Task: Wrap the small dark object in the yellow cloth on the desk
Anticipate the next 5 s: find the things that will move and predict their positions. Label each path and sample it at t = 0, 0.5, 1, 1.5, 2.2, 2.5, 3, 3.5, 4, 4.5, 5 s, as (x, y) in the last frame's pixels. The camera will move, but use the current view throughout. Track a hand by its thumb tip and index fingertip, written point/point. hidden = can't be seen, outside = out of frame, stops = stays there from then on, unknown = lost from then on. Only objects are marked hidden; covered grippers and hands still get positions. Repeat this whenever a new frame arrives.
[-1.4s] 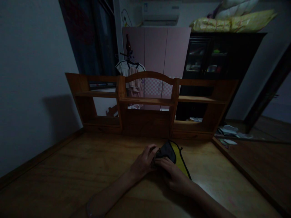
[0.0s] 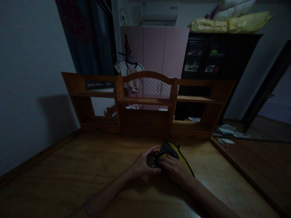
right hand: (163, 168)/(157, 164) (164, 168)/(164, 169) (165, 167)/(162, 167) (164, 168)/(162, 169) (163, 169)/(161, 169) (163, 170)/(159, 167) (164, 170)/(160, 169) (165, 170)/(162, 171) (163, 172)/(159, 170) (163, 172)/(160, 173) (162, 172)/(161, 169)

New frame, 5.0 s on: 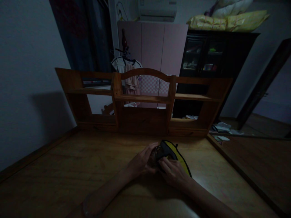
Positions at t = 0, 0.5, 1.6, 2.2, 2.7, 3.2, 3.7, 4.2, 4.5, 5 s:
yellow and gray cloth: (172, 155) (171, 155) (168, 152) (166, 149) (165, 150) (163, 155) (161, 153) (167, 151) stops
left hand: (157, 171)/(158, 145) (161, 178)/(158, 144) (158, 169)/(156, 147) (158, 167)/(154, 144) (149, 155)/(153, 143) (154, 162)/(155, 145) (151, 157)/(156, 146) (156, 164)/(154, 145) (149, 155)/(156, 147) (152, 157)/(159, 150)
right hand: (160, 168)/(158, 165) (162, 169)/(157, 165) (159, 171)/(156, 162) (159, 166)/(154, 152) (163, 165)/(153, 157) (165, 166)/(158, 162) (166, 164)/(154, 161) (162, 163)/(153, 155) (160, 165)/(153, 160) (162, 166)/(158, 167)

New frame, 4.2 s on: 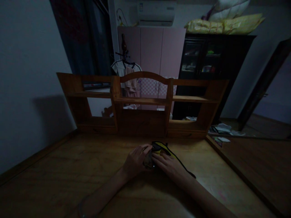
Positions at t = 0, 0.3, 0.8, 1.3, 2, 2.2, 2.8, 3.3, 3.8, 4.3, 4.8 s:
yellow and gray cloth: (165, 153) (165, 153) (166, 153) (165, 153) (163, 152) (163, 153) (163, 156) (161, 158) (161, 155) (161, 164) (160, 164)
small dark round glass object: (150, 159) (150, 158) (152, 160) (153, 158) (152, 156) (151, 155) (150, 153) (149, 153) (150, 159) stops
left hand: (154, 166)/(152, 147) (148, 157)/(154, 149) (150, 159)/(157, 152) (150, 157)/(155, 148) (154, 161)/(153, 144) (153, 162)/(153, 145) (153, 159)/(149, 142) (147, 153)/(150, 142) (148, 156)/(155, 149) (149, 157)/(152, 145) (150, 157)/(151, 144)
right hand: (160, 165)/(151, 157) (158, 167)/(151, 162) (160, 168)/(157, 169) (162, 172)/(153, 165) (163, 169)/(155, 160) (162, 158)/(155, 157) (164, 157)/(156, 151) (159, 165)/(152, 156) (159, 168)/(151, 164) (160, 167)/(153, 160) (160, 166)/(151, 158)

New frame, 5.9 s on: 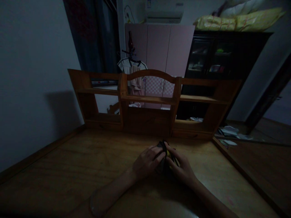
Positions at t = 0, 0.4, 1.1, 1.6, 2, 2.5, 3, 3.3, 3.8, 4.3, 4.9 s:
yellow and gray cloth: (169, 157) (168, 155) (175, 172) (186, 152) (172, 155) (173, 155) (173, 160) (173, 158) (170, 157) (172, 165) (171, 166)
small dark round glass object: (161, 163) (163, 166) (162, 161) (160, 159) (156, 157) (161, 164) (162, 163) (164, 158) (165, 159) (163, 159) (161, 159)
left hand: (159, 161)/(165, 154) (160, 164)/(168, 159) (159, 160)/(165, 151) (165, 174)/(161, 149) (164, 170)/(160, 147) (163, 182)/(166, 154) (166, 178)/(164, 152) (166, 169)/(165, 146) (167, 170)/(167, 148) (163, 172)/(164, 148) (163, 169)/(162, 147)
right hand: (169, 158)/(166, 145) (169, 161)/(163, 153) (168, 156)/(164, 147) (194, 133)/(190, 130) (170, 157)/(162, 157) (167, 160)/(165, 150) (171, 161)/(165, 148) (171, 154)/(167, 148) (169, 157)/(166, 151) (169, 159)/(164, 149) (164, 162)/(163, 147)

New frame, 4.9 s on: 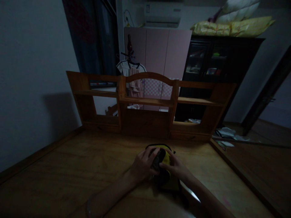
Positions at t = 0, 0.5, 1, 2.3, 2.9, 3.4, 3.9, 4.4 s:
yellow and gray cloth: (169, 168) (169, 169) (167, 168) (167, 165) (169, 162) (168, 162) stops
small dark round glass object: (159, 161) (160, 168) (156, 158) (161, 166) (160, 166) stops
left hand: (161, 171)/(160, 149) (166, 188)/(165, 156) (159, 167)/(157, 146) (164, 175)/(165, 157) (162, 183)/(163, 154) (163, 183)/(163, 154) (162, 179)/(161, 153) (161, 180)/(162, 154)
right hand: (161, 164)/(161, 149) (164, 162)/(162, 153) (162, 160)/(161, 153) (162, 164)/(160, 154) (165, 163)/(164, 155) (165, 163)/(163, 156) (164, 158)/(161, 159) (162, 164)/(161, 157)

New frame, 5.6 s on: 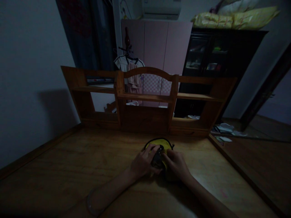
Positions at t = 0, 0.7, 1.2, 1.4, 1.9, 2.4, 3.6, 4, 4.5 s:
yellow and gray cloth: (166, 154) (166, 154) (166, 154) (166, 154) (166, 154) (166, 154) (167, 162) (168, 168) (166, 165)
small dark round glass object: (158, 157) (158, 160) (159, 160) (159, 161) (159, 161) (159, 162) (158, 165) (158, 166) (157, 160)
left hand: (162, 170)/(160, 147) (163, 174)/(161, 149) (163, 174)/(161, 149) (162, 175)/(161, 150) (162, 177)/(162, 150) (164, 177)/(163, 150) (164, 183)/(164, 152) (163, 182)/(164, 152) (162, 173)/(164, 148)
right hand: (163, 154)/(167, 160) (162, 157)/(163, 161) (161, 158)/(160, 158) (160, 159)/(158, 157) (160, 158)/(159, 158) (162, 159)/(159, 150) (161, 161)/(157, 150) (161, 162)/(157, 150) (162, 157)/(158, 152)

